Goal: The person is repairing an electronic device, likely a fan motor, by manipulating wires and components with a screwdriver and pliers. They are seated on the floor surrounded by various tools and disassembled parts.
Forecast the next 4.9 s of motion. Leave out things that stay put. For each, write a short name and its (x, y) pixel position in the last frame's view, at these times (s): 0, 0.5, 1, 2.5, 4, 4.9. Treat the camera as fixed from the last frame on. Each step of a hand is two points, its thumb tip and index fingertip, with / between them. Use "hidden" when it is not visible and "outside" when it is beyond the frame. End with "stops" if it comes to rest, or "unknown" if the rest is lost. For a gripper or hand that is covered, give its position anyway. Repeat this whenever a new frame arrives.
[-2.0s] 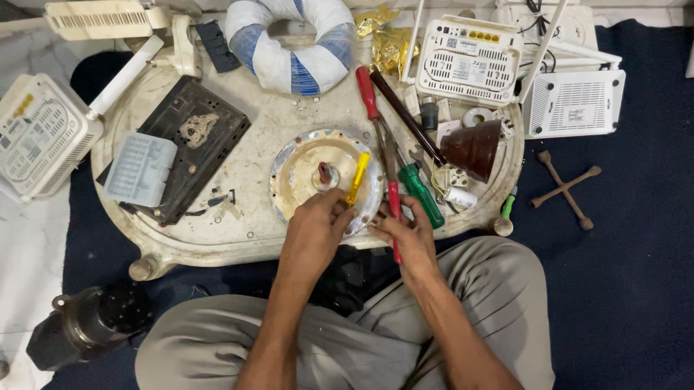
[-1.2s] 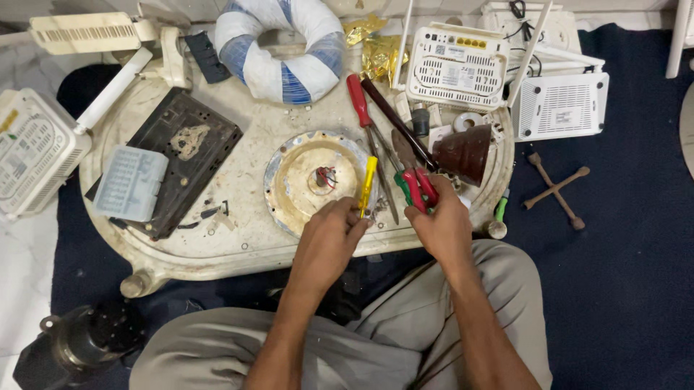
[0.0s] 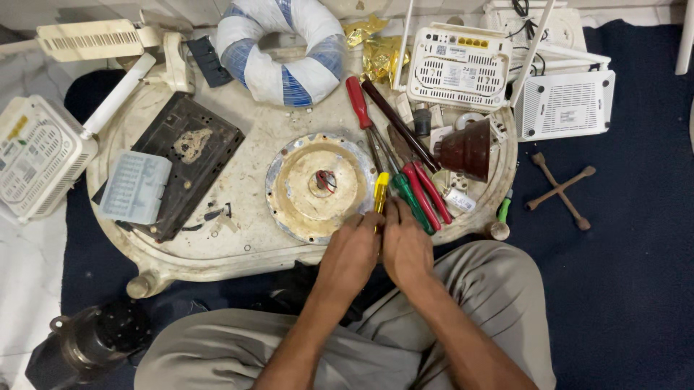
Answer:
small yellow screwdriver: (380, 198) (385, 199) (384, 202) (394, 208) (360, 175) (360, 175)
large green-handled screwdriver: (400, 182) (400, 182) (407, 181) (416, 189) (393, 186) (349, 162)
round cream fan motor: (321, 187) (321, 187) (321, 187) (321, 187) (286, 161) (280, 162)
left hand: (375, 233)/(380, 218) (372, 234)/(380, 223) (377, 234)/(382, 224) (368, 231)/(373, 219) (308, 189)/(287, 178) (335, 192)/(332, 177)
right hand: (387, 227)/(392, 197) (394, 213)/(399, 194) (397, 220)/(409, 185) (413, 213)/(417, 201) (393, 210)/(409, 190) (368, 177)/(375, 128)

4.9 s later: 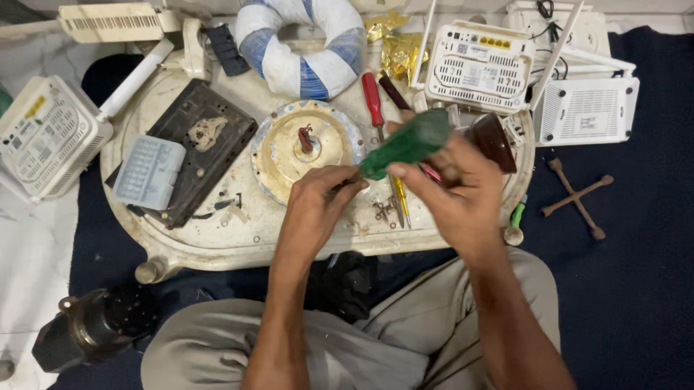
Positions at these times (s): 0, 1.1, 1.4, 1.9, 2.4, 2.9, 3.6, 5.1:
large green-handled screwdriver: (385, 157) (341, 146) (339, 147) (347, 150) (351, 154) (336, 149) (349, 157) (344, 180)
left hand: (361, 186)/(359, 171) (346, 185)/(341, 177) (341, 185)/(346, 168) (344, 189)/(342, 178) (342, 192)/(338, 176) (336, 186)/(335, 170) (339, 191)/(334, 178) (366, 198)/(344, 149)
right hand: (399, 174)/(410, 124) (359, 189)/(355, 171) (356, 200)/(352, 183) (344, 209)/(346, 191) (344, 202)/(346, 187) (341, 207)/(344, 188) (343, 202)/(344, 188) (347, 214)/(352, 202)

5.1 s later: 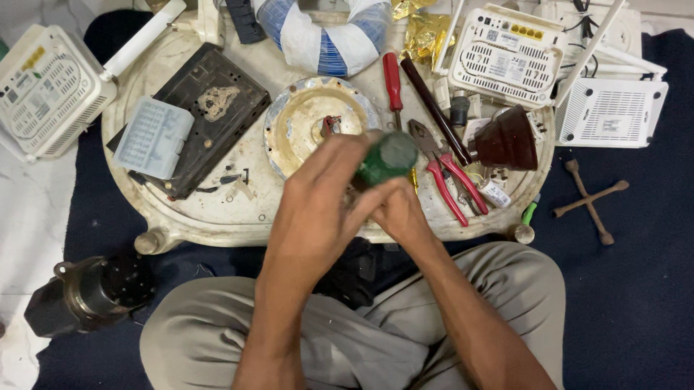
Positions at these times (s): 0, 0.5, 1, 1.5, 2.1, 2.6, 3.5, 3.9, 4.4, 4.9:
large green-handled screwdriver: (377, 166) (379, 175) (375, 169) (361, 172) (339, 181) (318, 174) (297, 193) (288, 203) (253, 207) (373, 233)
left hand: (398, 187)/(381, 132) (387, 199)/(382, 141) (390, 186)/(368, 146) (383, 189)/(360, 126) (406, 173)/(382, 188) (358, 139)/(356, 180) (315, 176)/(338, 199) (256, 186)/(296, 192) (267, 162)/(281, 174) (483, 304)/(467, 283)
right hand: (358, 200)/(363, 188) (356, 198)/(360, 173) (346, 196)/(353, 170) (344, 201)/(351, 179) (340, 189)/(349, 163) (316, 135)/(306, 114) (317, 120)/(304, 104) (314, 120)/(305, 101) (382, 190)/(381, 174) (394, 216)/(355, 212)

